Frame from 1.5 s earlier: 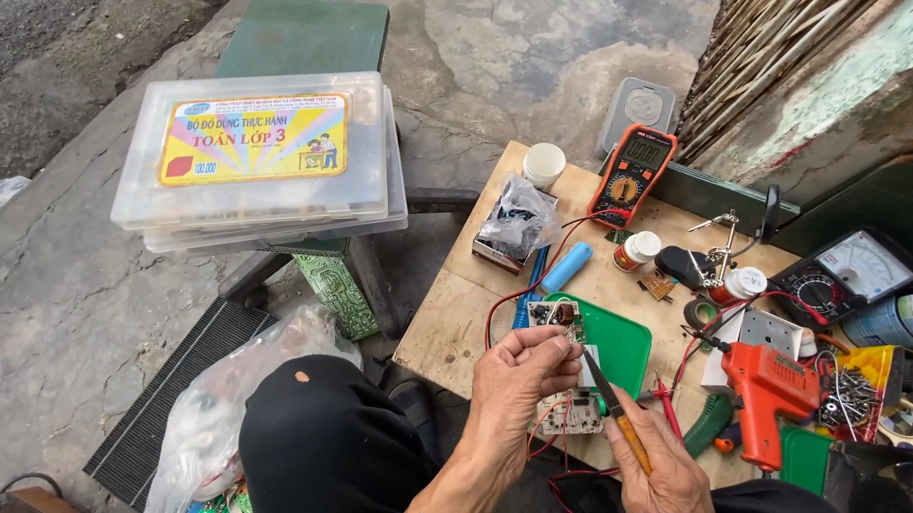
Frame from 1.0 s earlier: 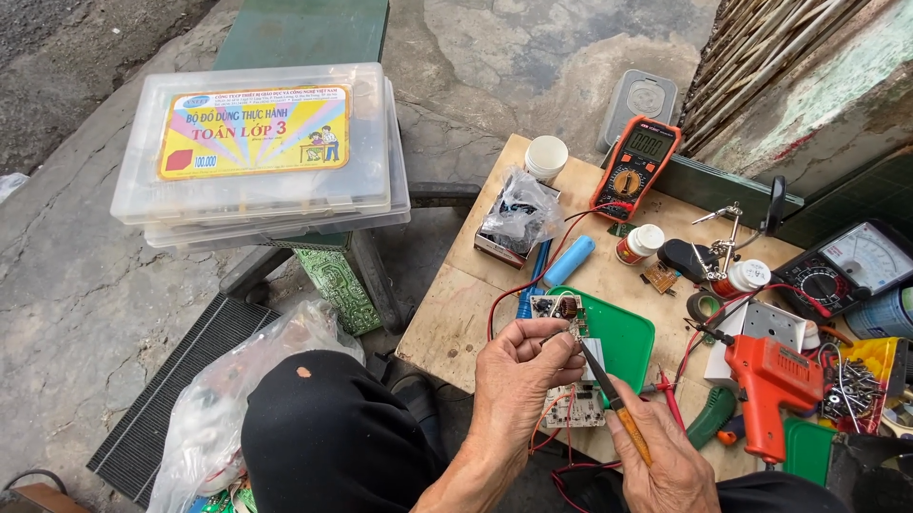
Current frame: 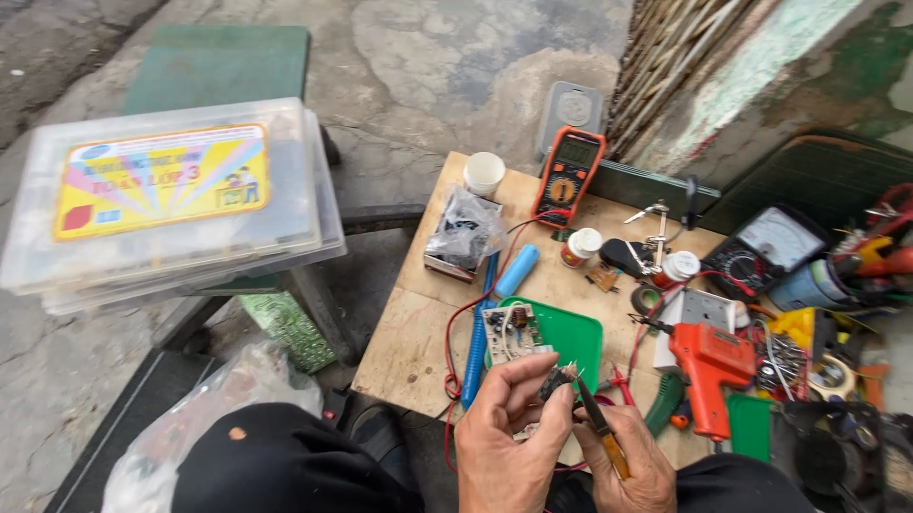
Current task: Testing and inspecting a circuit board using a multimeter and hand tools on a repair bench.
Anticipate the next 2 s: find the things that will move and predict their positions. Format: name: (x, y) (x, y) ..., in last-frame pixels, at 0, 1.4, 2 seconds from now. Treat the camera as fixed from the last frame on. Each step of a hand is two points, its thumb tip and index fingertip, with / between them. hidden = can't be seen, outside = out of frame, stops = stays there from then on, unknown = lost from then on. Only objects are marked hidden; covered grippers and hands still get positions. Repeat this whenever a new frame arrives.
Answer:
orange-handled needle-nose pliers: (603, 432) (640, 465) (641, 468)
small black capacitor: (553, 383) (598, 436) (597, 435)
left hand: (567, 393)/(553, 359) (612, 442)/(611, 421) (609, 440)/(610, 418)
right hand: (579, 426)/(581, 409) (628, 435)/(625, 432) (620, 440)/(624, 434)

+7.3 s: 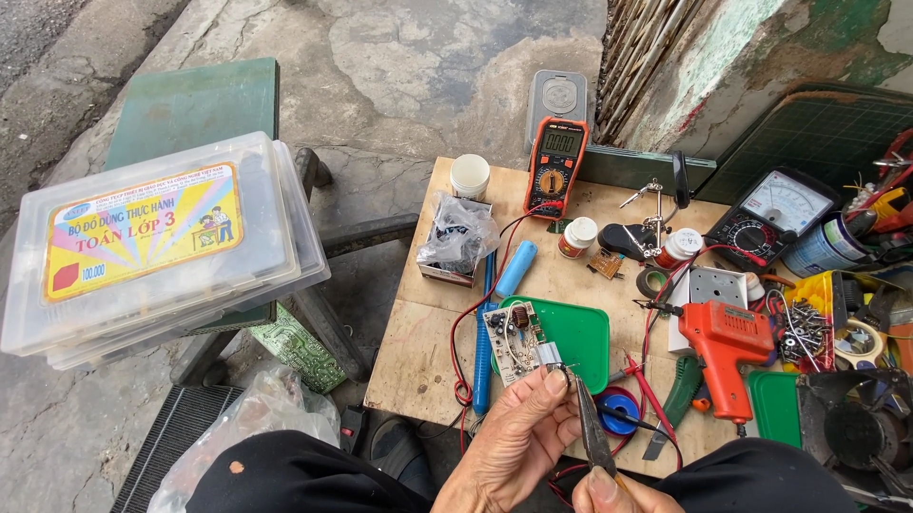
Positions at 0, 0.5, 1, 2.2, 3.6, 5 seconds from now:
orange-handled needle-nose pliers: hidden hidden (623, 441) (596, 448) (612, 426) (586, 322)
small black capacitor: (558, 373) (571, 363) (560, 360) (566, 374) (550, 373) (516, 372)
left hand: (561, 377)/(569, 383) (581, 395)/(572, 344) (569, 378)/(563, 352) (568, 394)/(568, 365) (554, 386)/(553, 361) (522, 375)/(514, 354)

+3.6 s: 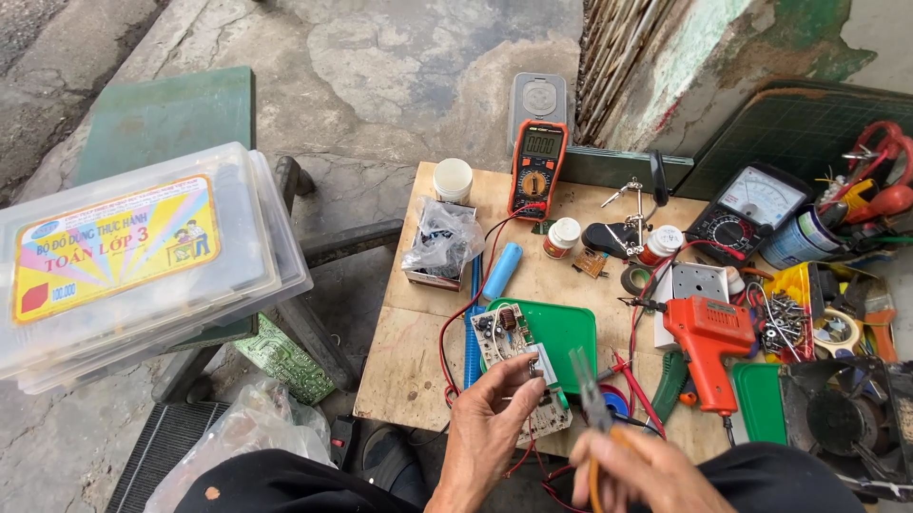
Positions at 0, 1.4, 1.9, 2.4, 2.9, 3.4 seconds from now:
orange-handled needle-nose pliers: (599, 422) (572, 320) stops
small black capacitor: (536, 372) (504, 373) (506, 350) (502, 348) (533, 352) (526, 358)
left hand: (541, 385)/(539, 360) (510, 375)/(501, 355) (496, 362)/(493, 349) (479, 356)/(484, 346) (507, 395)/(487, 385) (494, 392)/(490, 373)

